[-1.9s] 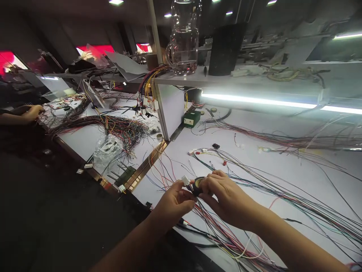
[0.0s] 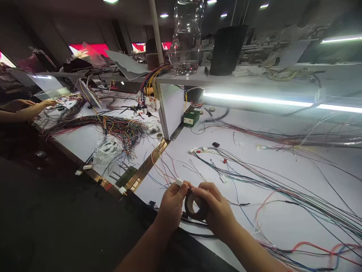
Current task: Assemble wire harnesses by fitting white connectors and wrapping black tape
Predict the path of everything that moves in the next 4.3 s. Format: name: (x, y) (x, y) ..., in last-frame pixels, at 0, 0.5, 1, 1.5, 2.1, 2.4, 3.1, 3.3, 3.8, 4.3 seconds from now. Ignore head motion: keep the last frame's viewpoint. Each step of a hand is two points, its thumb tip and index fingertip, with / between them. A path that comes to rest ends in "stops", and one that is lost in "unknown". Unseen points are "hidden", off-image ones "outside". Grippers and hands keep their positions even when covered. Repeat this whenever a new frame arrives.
black tape roll: (196, 206) (193, 203) (217, 194) (205, 213) (217, 195) (213, 213) (218, 216) (233, 199) (223, 203) (227, 206)
multicolored wire harness with black-taped branches: (223, 234) (225, 226) (227, 222) (235, 226) (235, 225) (238, 225) (241, 225) (237, 224) (231, 227) (232, 227)
left hand: (186, 184)/(191, 186) (191, 179)/(194, 180) (187, 180)/(192, 180) (192, 173)/(194, 173) (202, 187)/(210, 188) (206, 187)/(210, 185) (208, 181)/(211, 178) (198, 180)/(202, 179) (200, 194)/(204, 194) (213, 200)/(218, 201)
right hand: (201, 200)/(192, 191) (208, 203)/(202, 188) (214, 194)/(209, 186) (216, 210)/(201, 202) (217, 198)/(213, 191) (223, 212)/(213, 200) (229, 214)/(218, 206) (234, 204)/(226, 195) (225, 209)/(219, 200) (228, 208)/(222, 197)

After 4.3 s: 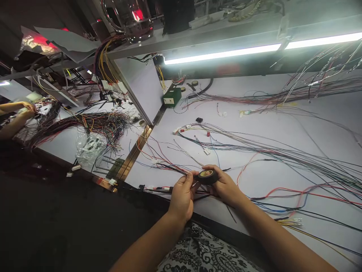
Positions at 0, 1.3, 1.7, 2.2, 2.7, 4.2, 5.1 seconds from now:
black tape roll: (207, 176) (214, 170) (208, 188) (205, 191) (210, 184) (238, 159) (238, 159)
multicolored wire harness with black-taped branches: (210, 193) (217, 193) (215, 198) (209, 195) (212, 191) (202, 192) (215, 198)
left hand: (192, 174)/(197, 173) (229, 235)/(216, 195) (232, 233)/(214, 193) (213, 214)/(212, 200) (201, 177)/(201, 192) (176, 186)/(179, 192) (203, 201)/(203, 199)
right hand: (208, 178)/(203, 169) (212, 167)/(209, 165) (208, 186)/(202, 182) (206, 186)/(200, 182) (210, 180)/(206, 167) (214, 198)/(202, 189) (232, 201)/(222, 198)

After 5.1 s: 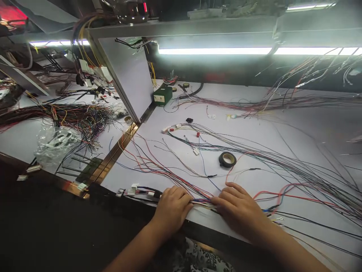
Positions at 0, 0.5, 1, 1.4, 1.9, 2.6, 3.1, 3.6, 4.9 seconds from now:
black tape roll: (227, 159) (226, 159) (239, 141) (247, 132) stops
multicolored wire harness with black-taped branches: (204, 201) (213, 204) (213, 204) (218, 204) (216, 203) (215, 205) (216, 207) (212, 205) (211, 204)
right hand: (220, 203)/(211, 200) (236, 163)/(227, 157) (244, 148)/(237, 142) (229, 192)/(240, 200) (243, 187)/(238, 181) (239, 209)/(234, 210) (240, 207)/(232, 201) (225, 217)/(227, 220) (228, 217)/(229, 220)

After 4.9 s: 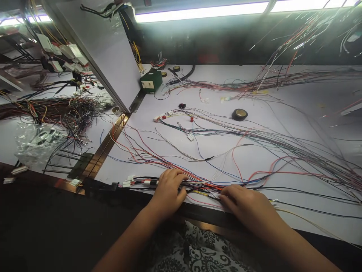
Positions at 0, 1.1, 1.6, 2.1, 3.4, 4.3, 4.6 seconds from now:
multicolored wire harness with black-taped branches: (206, 187) (214, 190) (212, 189) (214, 190) (219, 190) (226, 190) (225, 190)
left hand: (182, 187)/(189, 180) (191, 195)/(206, 194) (201, 206)/(207, 196) (202, 202)/(208, 197) (201, 198)/(207, 195) (218, 183)/(216, 183) (216, 178)/(215, 182)
right hand: (223, 196)/(224, 199) (216, 219)/(213, 223) (225, 224)/(218, 218) (285, 224)/(281, 218) (245, 188)/(240, 185) (242, 169)/(240, 159) (237, 172)/(233, 165)

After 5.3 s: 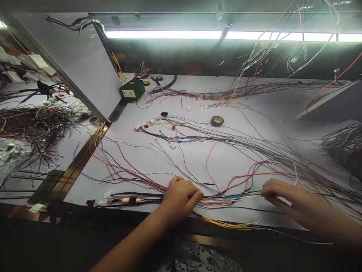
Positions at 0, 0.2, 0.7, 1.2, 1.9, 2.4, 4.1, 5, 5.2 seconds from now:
multicolored wire harness with black-taped branches: (204, 200) (204, 200) (200, 198) (199, 199) (191, 203) (189, 202) (193, 201) (196, 201) (197, 201)
left hand: (202, 194)/(200, 200) (197, 193)/(199, 191) (176, 186)/(177, 183) (182, 188)/(186, 181) (165, 148)/(167, 145) (167, 158)/(170, 144) (184, 177)/(180, 176) (185, 184)/(187, 182) (193, 190)/(195, 181)
right hand: (268, 198)/(265, 200) (263, 202)/(264, 208) (216, 183)/(221, 185) (216, 182)/(214, 182) (210, 190)/(202, 185) (178, 166)/(174, 167) unknown

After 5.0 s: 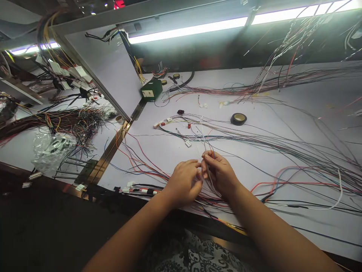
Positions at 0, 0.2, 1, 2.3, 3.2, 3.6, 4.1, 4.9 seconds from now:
multicolored wire harness with black-taped branches: (210, 200) (212, 200) (208, 200) (193, 201) (204, 200) (211, 203) (207, 201) (196, 204)
left hand: (200, 183)/(202, 181) (208, 190)/(211, 180) (159, 165)/(154, 167) (182, 170)/(184, 159) (182, 170)/(178, 158) (201, 217)/(203, 213) (192, 216)/(191, 219) (179, 206)/(181, 197)
right hand: (206, 156)/(204, 159) (211, 153)/(209, 155) (208, 153)/(206, 155) (189, 175)/(188, 175) (193, 167)/(190, 159) (223, 193)/(220, 188) (224, 224)/(221, 224) (203, 235)/(202, 243)

